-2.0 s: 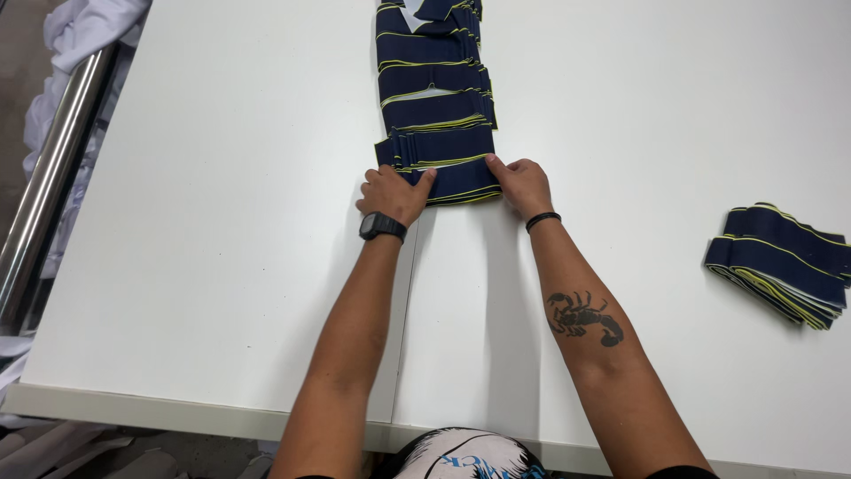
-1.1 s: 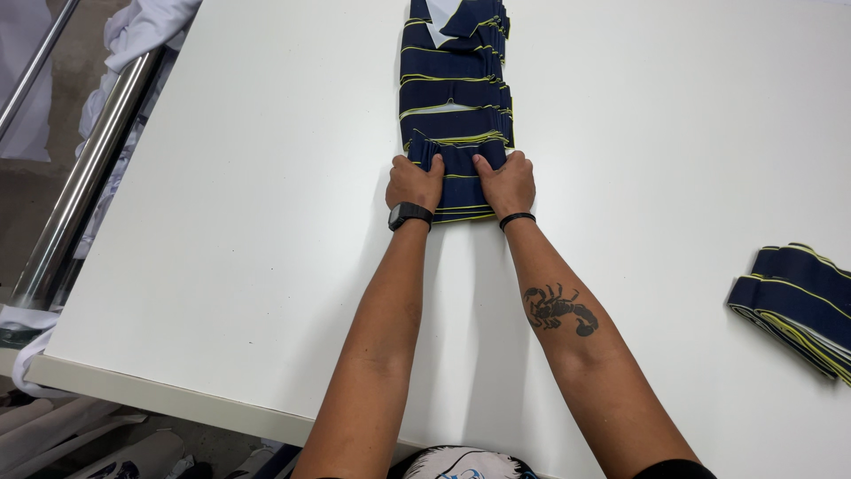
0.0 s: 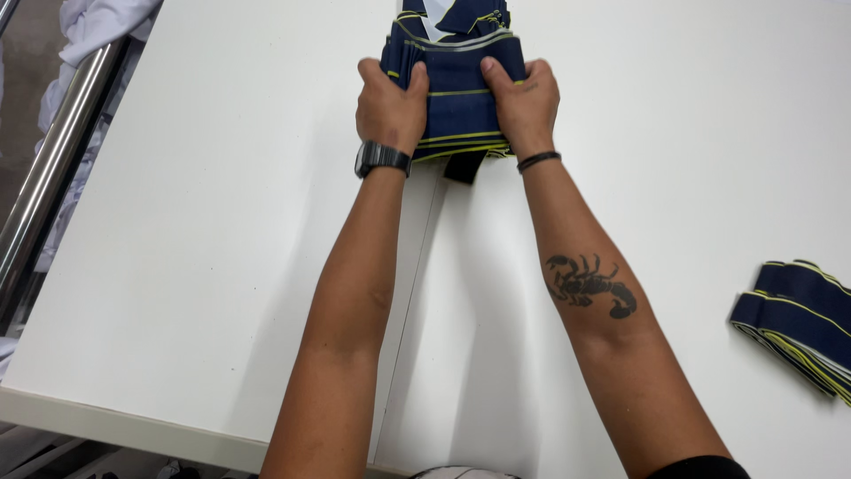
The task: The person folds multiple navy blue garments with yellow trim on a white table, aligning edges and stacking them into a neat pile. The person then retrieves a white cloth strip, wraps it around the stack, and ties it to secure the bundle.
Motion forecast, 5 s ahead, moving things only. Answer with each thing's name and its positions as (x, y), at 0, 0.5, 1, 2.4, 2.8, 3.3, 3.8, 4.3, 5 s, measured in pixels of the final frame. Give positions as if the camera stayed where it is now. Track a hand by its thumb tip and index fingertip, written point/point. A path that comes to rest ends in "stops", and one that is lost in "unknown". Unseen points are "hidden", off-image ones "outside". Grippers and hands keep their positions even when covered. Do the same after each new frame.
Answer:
stack of folded navy strips with yellow trim: (452, 96) (421, 73) (405, 54) (431, 96) (436, 108) (427, 108) (433, 108) (477, 236) (591, 316)
stack of folded navy strips with yellow trim: (403, 82) (403, 82) (403, 82) (427, 146) (430, 155) (416, 157) (423, 159) (446, 272) (558, 349)
left hand: (421, 68)/(383, 74) (376, 53)/(341, 66) (358, 28)/(318, 37) (396, 53)/(373, 82) (405, 69)/(375, 86) (416, 71)/(373, 78) (423, 76)/(388, 86) (481, 210)/(443, 199) (603, 290)/(560, 275)
right hand: (485, 64)/(511, 82) (440, 15)/(460, 4) (429, 9)/(456, 23) (465, 65)/(483, 102) (465, 83)/(480, 117) (412, 104)/(455, 57) (421, 109)/(464, 72) (476, 244)/(522, 216) (596, 321)/(638, 300)

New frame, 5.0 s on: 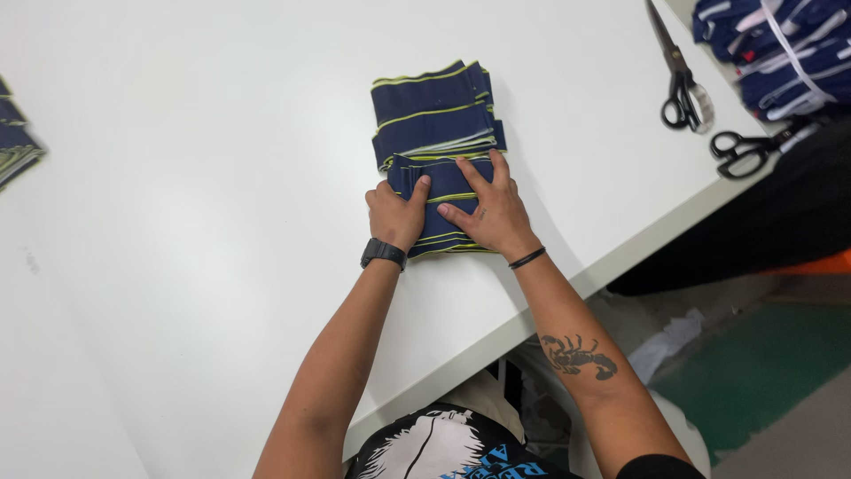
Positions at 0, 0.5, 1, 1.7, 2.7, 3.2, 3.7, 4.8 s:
stack of folded navy strips with yellow trim: (445, 204) (457, 187) (340, 19) stops
thick bundle of navy strips with yellow trim: (16, 153) (16, 153) (16, 153) (16, 153) (16, 153) outside (2, 232) (295, 335)
thin bundle of navy strips with white backing: (7, 106) (7, 106) (7, 106) (7, 106) (7, 106) outside outside (276, 262)
left hand: (428, 181)/(395, 194) (426, 172)/(398, 189) (437, 242)/(383, 198) (411, 262)/(388, 235) outside outside (4, 239)/outside (289, 348)/(235, 264)
right hand: (439, 215)/(461, 164) (484, 172)/(518, 136) (480, 264)/(500, 221) (478, 273)/(475, 258) (211, 362)/(193, 310) outside (11, 214)/outside (297, 319)/(263, 238)

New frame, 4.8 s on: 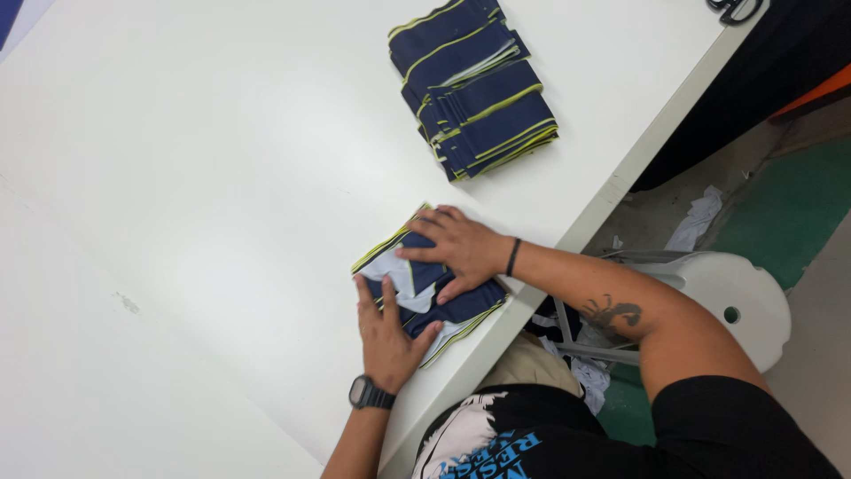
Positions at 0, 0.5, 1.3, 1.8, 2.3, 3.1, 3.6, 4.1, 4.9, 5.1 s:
thick bundle of navy strips with yellow trim: (452, 313) (520, 247) (524, 244) (509, 235) (503, 238) (511, 216) (490, 221) (500, 202) (474, 147) (476, 149)
thin bundle of navy strips with white backing: (410, 266) (493, 195) (500, 187) (492, 174) stops
left hand: (440, 324)/(383, 276) (510, 247)/(465, 189) (512, 246)/(464, 188) (445, 253)/(431, 256) (478, 252)/(447, 264) (474, 246)/(454, 240) (461, 231)/(442, 219) (491, 217)/(464, 194) (437, 175)/(422, 181) (440, 174)/(417, 182)
right hand: (439, 302)/(398, 251) (516, 226)/(484, 170) (515, 223)/(498, 165) (599, 186)/(589, 187) (538, 220)/(563, 210) (557, 203)/(556, 180) (526, 236)/(513, 215) (514, 242)/(508, 208) (515, 140)/(517, 122) (516, 142)/(522, 113)

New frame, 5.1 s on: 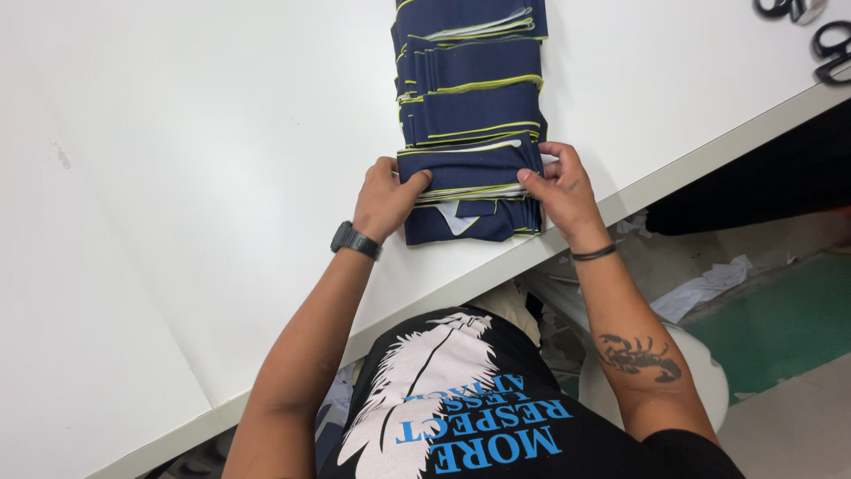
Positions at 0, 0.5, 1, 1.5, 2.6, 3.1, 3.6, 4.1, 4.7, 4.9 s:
thin bundle of navy strips with white backing: (471, 221) (471, 221) (452, 222) (448, 226) (403, 246) (396, 250) (393, 246) (398, 244) (372, 257) (343, 268)
left hand: (428, 176)/(403, 172) (431, 202)/(437, 170) (412, 227)/(388, 223) (416, 225)/(385, 215) (450, 263)/(415, 212) (461, 257)/(417, 211) (445, 252)/(414, 214) (439, 243)/(404, 212) (295, 282)/(275, 246) (247, 299)/(232, 268)
right hand: (521, 172)/(541, 142) (483, 201)/(475, 157) (489, 235)/(504, 209) (503, 224)/(524, 197) (485, 236)/(483, 224) (464, 238)/(458, 229) (469, 241)/(454, 228) (467, 289)/(457, 292) (478, 245)/(467, 239) (472, 246)/(463, 238)

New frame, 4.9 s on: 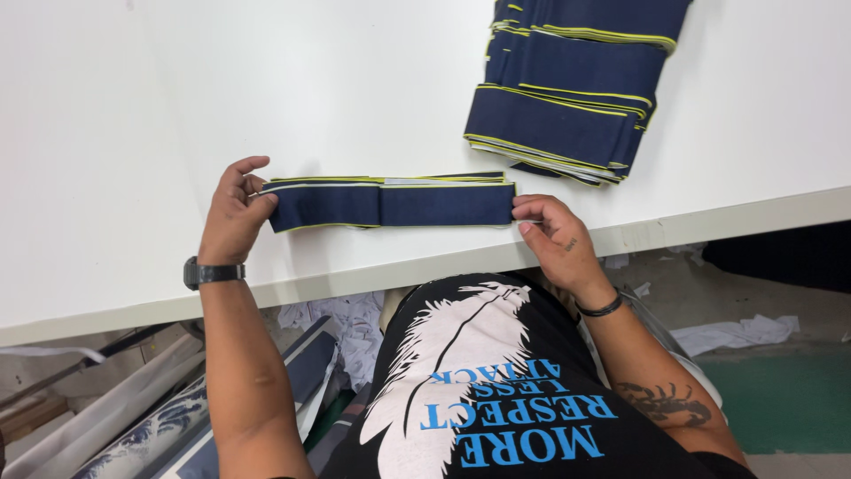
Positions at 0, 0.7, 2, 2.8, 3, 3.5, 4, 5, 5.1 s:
left hand: (273, 200)/(267, 162) (379, 200)/(359, 192) (479, 211)/(474, 199) (463, 206)/(457, 204) (464, 206)/(457, 206) (462, 206)/(455, 205) (400, 202)/(391, 176) (298, 204)/(297, 168) (303, 201)/(310, 171)
right hand: (521, 227)/(514, 215) (530, 210)/(529, 192) (495, 216)/(506, 210) (497, 209)/(514, 211) (495, 212)/(515, 216) (483, 225)/(498, 221) (487, 244)/(490, 242) (506, 212)/(511, 207) (503, 214)/(508, 208)

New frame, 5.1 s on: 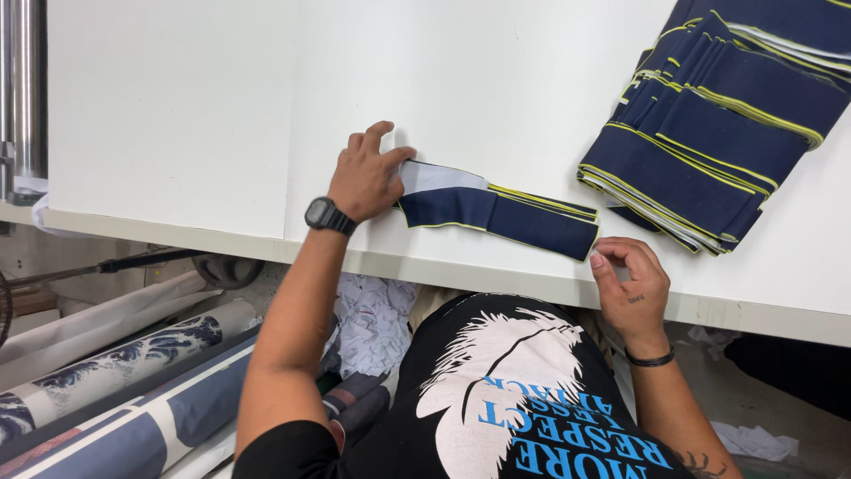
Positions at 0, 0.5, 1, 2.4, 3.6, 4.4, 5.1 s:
thin bundle of navy strips with white backing: (485, 206) (462, 208) (449, 201) (466, 193) (468, 197) (464, 194) (464, 189)
left hand: (392, 179)/(409, 154) (380, 201)/(378, 192) (347, 178)/(347, 155) (507, 221)/(508, 193) (345, 164)/(334, 167) (342, 175)/(340, 173) (562, 258)/(557, 243)
right hand: (594, 253)/(599, 249) (507, 249)/(506, 221) (505, 249)/(507, 218) (642, 234)/(642, 216) (621, 249)/(624, 235) (616, 249)/(619, 237) (562, 217)/(554, 210)

